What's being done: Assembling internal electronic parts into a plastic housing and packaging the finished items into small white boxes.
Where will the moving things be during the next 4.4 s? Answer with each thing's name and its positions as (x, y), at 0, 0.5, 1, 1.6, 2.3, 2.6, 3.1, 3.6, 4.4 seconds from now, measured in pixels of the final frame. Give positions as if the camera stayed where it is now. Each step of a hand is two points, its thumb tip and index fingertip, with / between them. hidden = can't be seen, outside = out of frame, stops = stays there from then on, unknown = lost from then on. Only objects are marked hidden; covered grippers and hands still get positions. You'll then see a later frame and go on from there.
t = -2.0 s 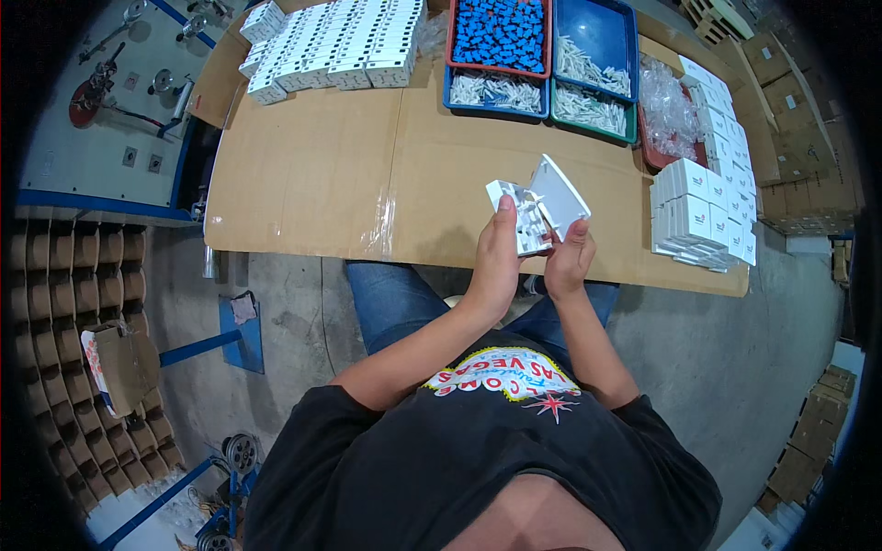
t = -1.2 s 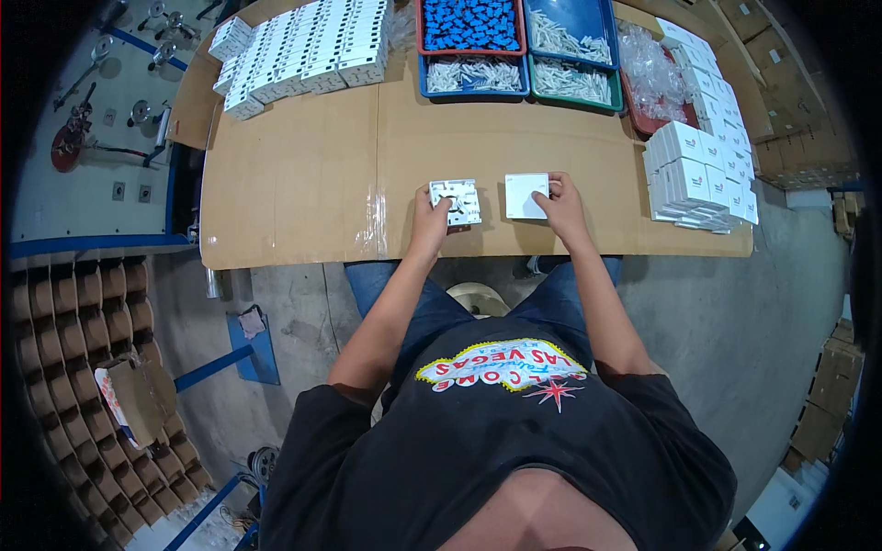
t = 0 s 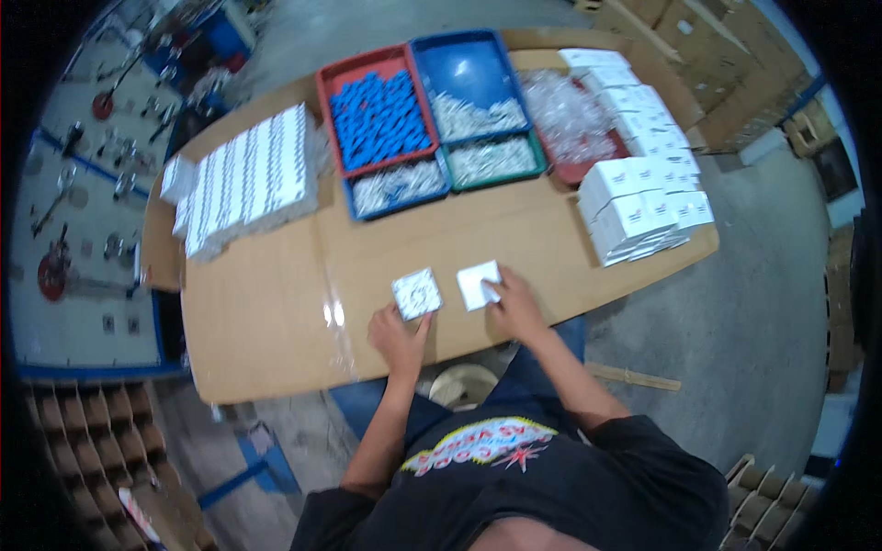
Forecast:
small clear plastic bag: hidden hidden (578, 88) (614, 69) (561, 225) (495, 360) (470, 328) (478, 315) (465, 294)
left hand: (428, 316)/(395, 305) (431, 318)/(389, 296) (425, 333)/(385, 309) (431, 325)/(387, 305) (502, 315)/(498, 317) (487, 329)/(489, 329) (457, 311)/(455, 313) (460, 296)/(458, 293) (464, 313)/(458, 303)
right hand: (492, 304)/(486, 282) (568, 141)/(566, 135) (577, 86)/(580, 88) (616, 63)/(617, 65) (497, 325)/(494, 317) (501, 344)/(499, 319) (483, 340)/(482, 339) (494, 332)/(487, 328) (472, 299)/(470, 299)

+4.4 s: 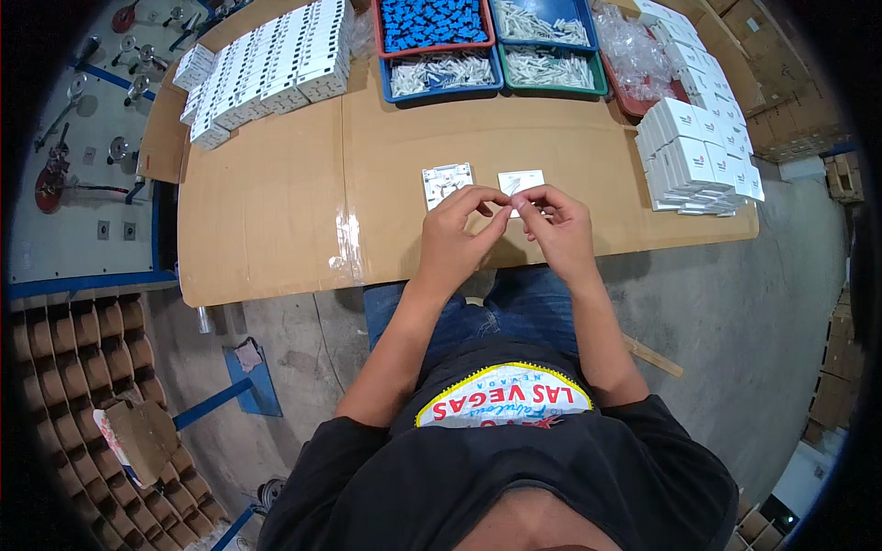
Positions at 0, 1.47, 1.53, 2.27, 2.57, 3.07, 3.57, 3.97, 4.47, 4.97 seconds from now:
small clear plastic bag: (511, 193) (474, 202) (474, 201) (476, 207) (473, 204) (487, 211) (408, 197) (416, 200) stops
left hand: (508, 214)/(502, 201) (471, 190)/(475, 183) (469, 191)/(469, 181) (465, 192)/(463, 170) (478, 210)/(451, 161) (489, 227)/(490, 198) (420, 195)/(413, 185) (423, 195)/(415, 190) (426, 202)/(416, 195) (427, 201)/(417, 194)
right hand: (517, 202)/(514, 202) (497, 211)/(493, 202) (496, 213)/(489, 203) (498, 211)/(483, 209) (494, 213)/(485, 212) (495, 213)/(496, 208) (548, 96)/(550, 83) (520, 38)/(514, 35) (558, 26)/(554, 21) (559, 31)/(557, 32)

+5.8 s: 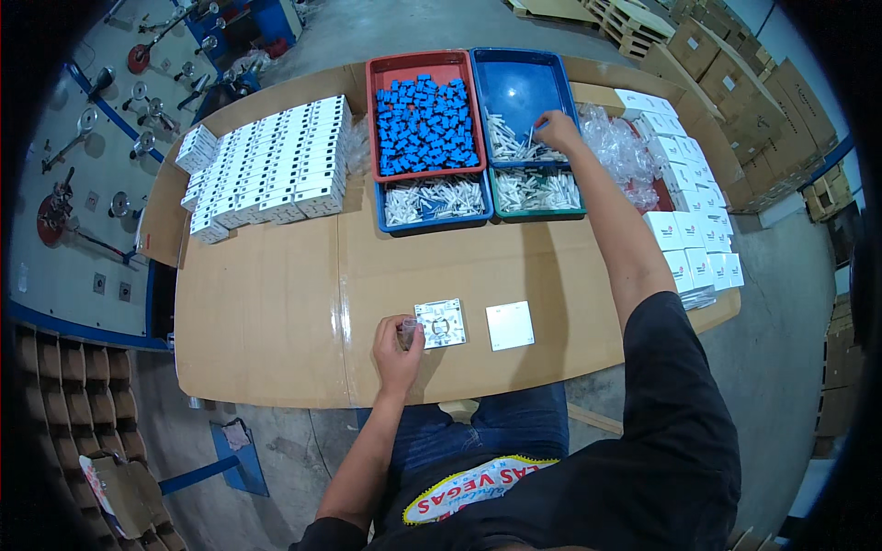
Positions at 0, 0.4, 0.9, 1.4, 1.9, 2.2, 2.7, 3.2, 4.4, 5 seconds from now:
small clear plastic bag: (407, 332) (406, 329) (427, 334) (416, 339) (424, 356) (434, 365) (439, 358) (438, 347) stops
small white plastic wall plug: (532, 134) (531, 135) (432, 319) hidden hidden hidden hidden hidden hidden hidden
small white plastic wall plug: hidden hidden hidden hidden hidden hidden (457, 193) (451, 269) hidden hidden
left hand: (419, 326)/(410, 320) (422, 326)/(408, 313) (438, 335)/(424, 318) (425, 338)/(407, 319) (397, 340)/(437, 317) (428, 355)/(457, 342) (423, 339)/(458, 345) (422, 330)/(458, 330) (427, 336)/(452, 335) (424, 338)/(455, 337)
right hand: (535, 135)/(538, 130) (531, 135)/(529, 131) (435, 315)/(438, 307) (439, 318)/(438, 310) (461, 307)/(461, 303) (481, 294)/(479, 290) (460, 195)/(455, 193) (450, 271)/(447, 258) (427, 345)/(430, 344) (450, 312)/(442, 311)

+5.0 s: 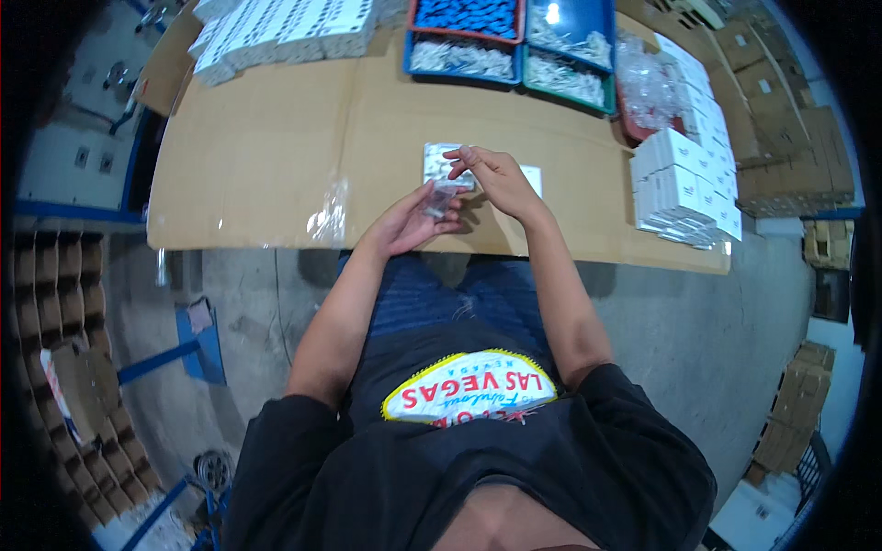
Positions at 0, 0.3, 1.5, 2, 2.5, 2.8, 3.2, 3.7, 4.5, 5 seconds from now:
small white plastic wall plug: hidden hidden hidden hidden hidden hidden hidden (585, 54) (526, 139) (451, 179)
right hand: (464, 156)/(453, 159) (547, 101)/(545, 100) (502, 126)/(500, 117) (457, 186)/(454, 179) (442, 182)/(441, 190) (500, 116)/(492, 118) (598, 59)/(597, 58) (588, 56)/(584, 52) (533, 134)/(527, 125) (459, 180)/(456, 172)

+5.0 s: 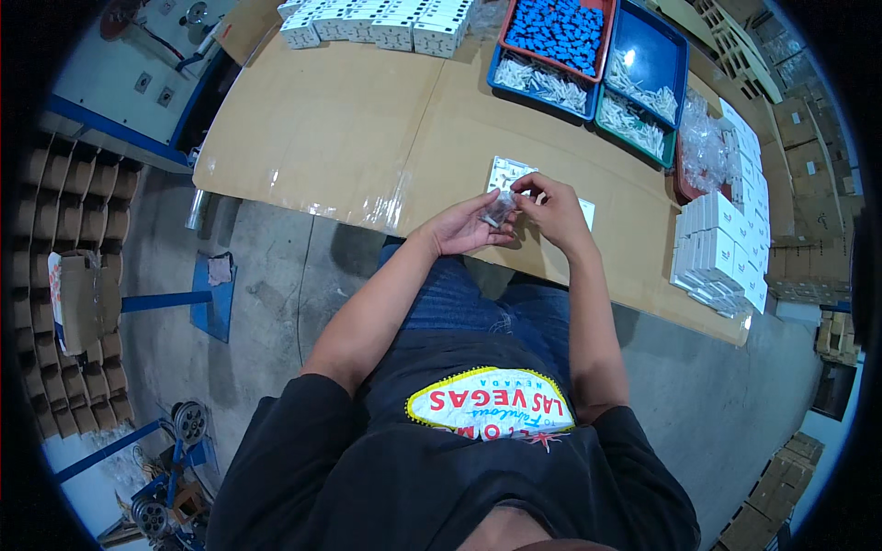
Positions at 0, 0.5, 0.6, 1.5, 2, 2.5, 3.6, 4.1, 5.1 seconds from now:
right hand: (517, 197)/(515, 189) (514, 192)/(509, 187) (514, 189)/(512, 186) (496, 198)/(500, 201) (518, 179)/(510, 188) (550, 91)/(544, 88) (517, 193)/(517, 188) (509, 184)/(506, 194) (498, 198)/(496, 201)

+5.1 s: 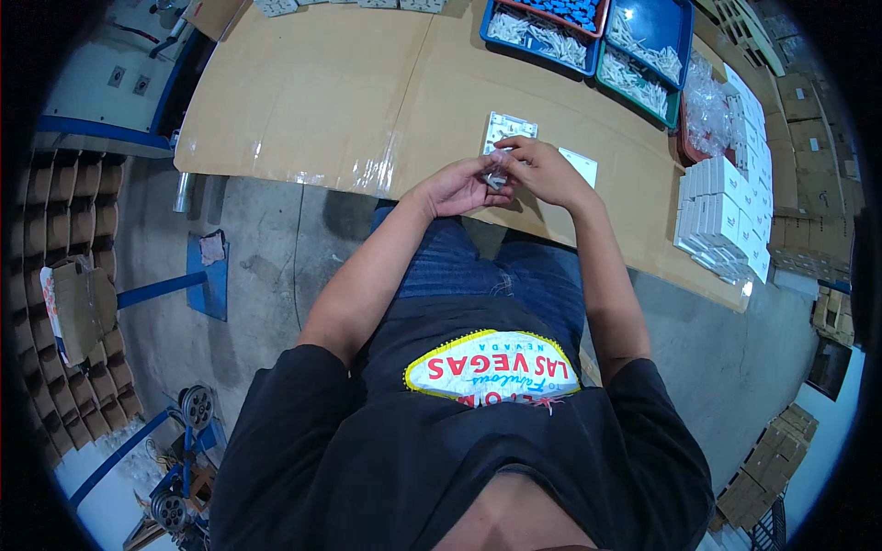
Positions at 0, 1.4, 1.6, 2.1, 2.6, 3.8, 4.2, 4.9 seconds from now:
right hand: (498, 156)/(496, 159) (575, 148)/(576, 144) (571, 154)/(573, 150) (528, 157)/(524, 150) (520, 156)/(522, 155) (631, 37)/(633, 35) (550, 54)/(556, 54) (547, 139)/(545, 133)

